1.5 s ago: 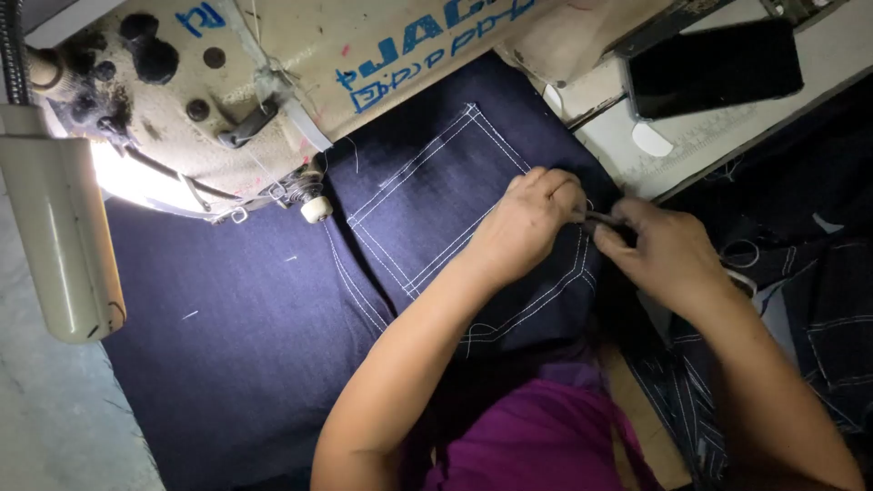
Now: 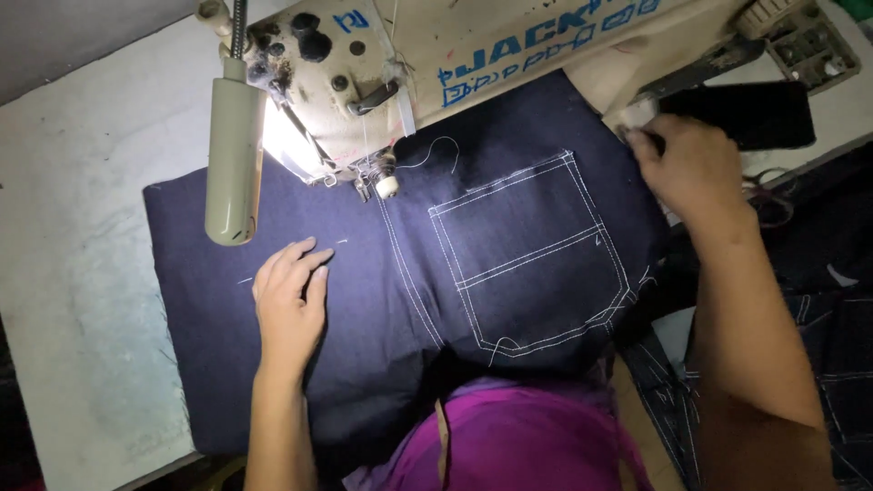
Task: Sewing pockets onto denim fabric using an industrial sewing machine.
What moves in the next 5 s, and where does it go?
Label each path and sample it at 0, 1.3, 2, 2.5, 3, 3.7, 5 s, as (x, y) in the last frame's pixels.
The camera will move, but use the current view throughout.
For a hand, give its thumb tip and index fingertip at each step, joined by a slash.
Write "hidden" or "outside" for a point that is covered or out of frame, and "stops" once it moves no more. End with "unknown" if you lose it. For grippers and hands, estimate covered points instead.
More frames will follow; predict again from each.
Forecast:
denim pocket piece with white stitching: hidden hidden outside outside outside (490, 381) (258, 374)
left hand: (323, 270)/(330, 255) (323, 274)/(331, 261) (339, 269)/(340, 254) (335, 273)/(336, 257) (334, 279)/(336, 263) outside/(438, 421) (307, 274)/(282, 232)
right hand: (632, 135)/(646, 129) (529, 243)/(544, 197) (825, 353)/(844, 331) (856, 432)/outside outside (512, 453)/(487, 439) (531, 240)/(530, 206)

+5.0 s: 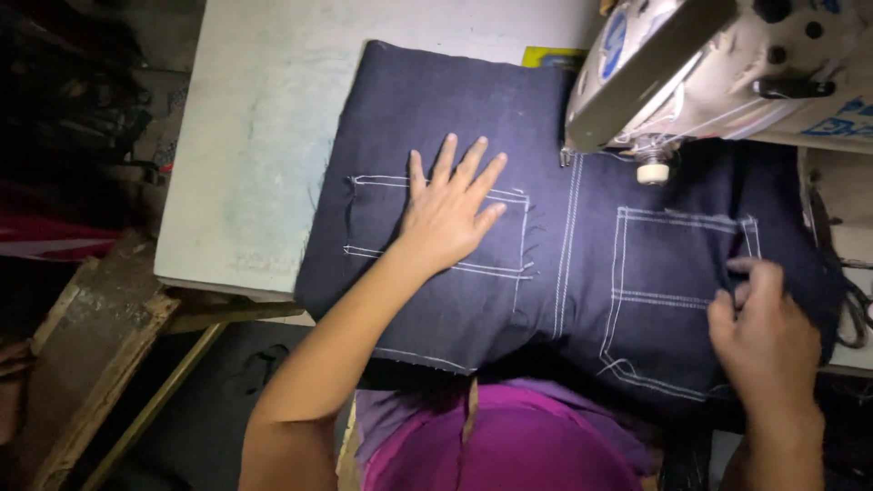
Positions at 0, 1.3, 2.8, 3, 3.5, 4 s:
denim pocket piece with white stitching: (434, 270) (467, 266) (467, 263) stops
left hand: (504, 207)/(503, 156) (537, 196)/(543, 193) (542, 197)/(547, 173) (541, 197)/(545, 166) (541, 194)/(541, 160) (542, 194)/(542, 157)
right hand: (725, 299)/(746, 268) (559, 299)/(557, 299) (562, 231)/(559, 216) (546, 212)/(566, 191) (546, 205)/(569, 184) (541, 204)/(570, 179)

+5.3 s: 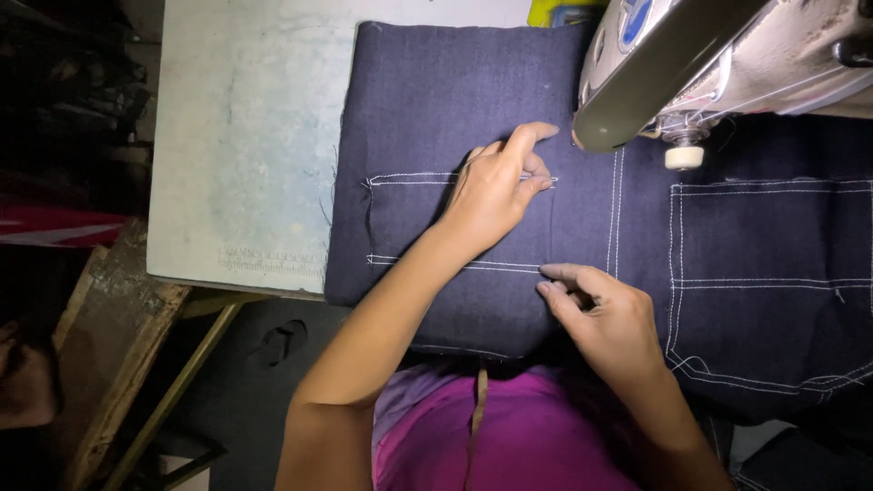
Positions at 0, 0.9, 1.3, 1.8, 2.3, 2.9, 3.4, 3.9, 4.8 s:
left hand: (546, 184)/(552, 135) (551, 186)/(552, 140) (553, 185)/(554, 140) (554, 185)/(556, 145) (553, 186)/(557, 143) (556, 191)/(562, 180) (563, 268)/(562, 207) stops
right hand: (547, 287)/(546, 270) (552, 287)/(548, 269) (552, 286)/(550, 267) (555, 287)/(553, 270) (554, 286)/(552, 268) (558, 292)/(554, 272) (789, 300)/(869, 270) (795, 268)/(811, 236) (774, 164)/(810, 142)

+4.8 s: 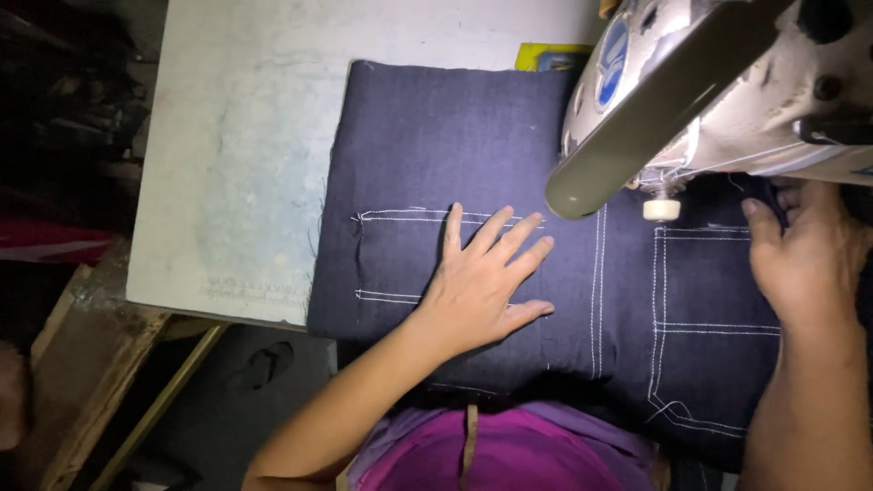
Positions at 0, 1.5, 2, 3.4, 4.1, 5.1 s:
large dark denim garment panel: (599, 273) (614, 240) (614, 244) (612, 252) (609, 236) (609, 244)
denim pocket piece with white stitching: (446, 300) (461, 261) (460, 261) (460, 269) (458, 250) (460, 246)
left hand: (553, 310)/(548, 242) (564, 266)/(564, 199) (545, 238)/(548, 211) (542, 249)/(542, 226) (541, 227)/(541, 204) (370, 336)/(397, 331)
right hand: (754, 208)/(788, 189) (782, 109)/(821, 69) (731, 179)/(719, 143) (781, 340)/outside (844, 291)/(861, 281) (548, 350)/(548, 333)

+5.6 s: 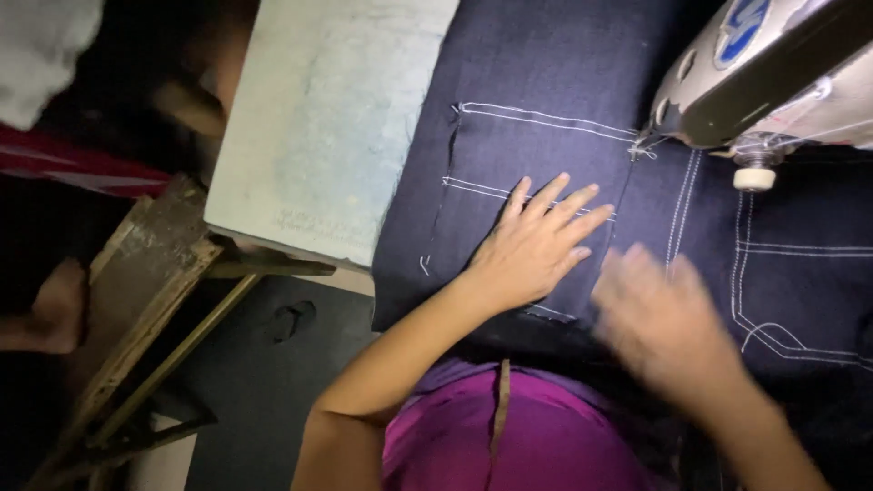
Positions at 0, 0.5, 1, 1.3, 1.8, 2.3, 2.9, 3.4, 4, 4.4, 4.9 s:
large dark denim garment panel: (681, 218) (684, 217) (691, 222) (688, 221) (685, 216) (685, 215) (683, 220) (679, 221) (677, 197) (683, 191) (682, 190)
denim pocket piece with white stitching: (529, 202) (529, 201) (529, 201) (526, 201) (528, 202) (530, 203) (528, 202) (527, 203) (532, 175) stops
left hand: (587, 253)/(607, 209) (491, 278)/(515, 298) (595, 235)/(624, 204) (593, 231)/(620, 203) (564, 179)/(586, 155) (579, 204)/(607, 185) (585, 239)/(617, 219) (554, 228)/(611, 215) (561, 195)/(611, 185) (580, 205)/(595, 202) (582, 225)/(596, 221)
right hand: (603, 329)/(594, 284) (629, 341)/(623, 319) (599, 318)/(592, 310) (729, 335)/(725, 307) (594, 272)/(610, 273) (595, 294)/(601, 271) (786, 345)/(844, 328) (793, 343)/(832, 317) (807, 300)/(831, 270) (602, 244)/(627, 221) (727, 321)/(734, 286)

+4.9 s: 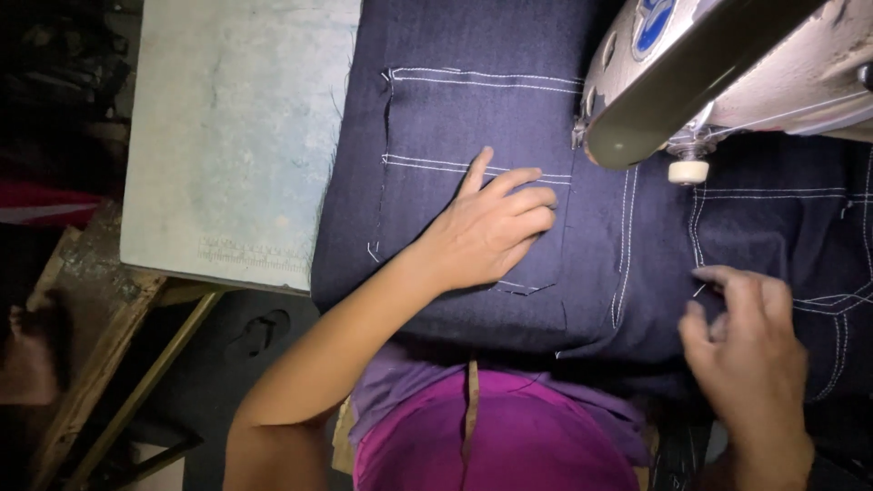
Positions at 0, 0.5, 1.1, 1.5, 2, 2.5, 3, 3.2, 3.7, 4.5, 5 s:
large dark denim garment panel: (629, 188) (630, 172) (634, 165) (632, 174) (623, 223) (626, 237) (622, 234) (623, 233) (615, 260) (619, 253) (625, 251)
denim pocket piece with white stitching: (476, 173) (480, 136) (480, 137) (477, 152) (469, 211) (468, 224) (467, 228) (468, 225) (464, 256) (465, 249) (467, 248)
left hand: (531, 233)/(544, 227) (532, 189)/(559, 182) (544, 194)/(562, 170) (546, 213)/(572, 175) (535, 279)/(561, 244) (538, 294)/(565, 254) (540, 273)/(556, 242) (543, 228)/(560, 192) (543, 260)/(535, 222) (557, 167)/(563, 174) (568, 197)/(565, 199)
right hand: (687, 315)/(691, 277) (719, 245)/(716, 228) (727, 245)/(720, 232) (737, 222)/(778, 177) (731, 295)/(717, 266) (587, 204)/(571, 189) (726, 209)/(755, 182) (703, 291)/(744, 241) (594, 208)/(574, 190) (622, 221)/(636, 184) (655, 230)/(661, 202)

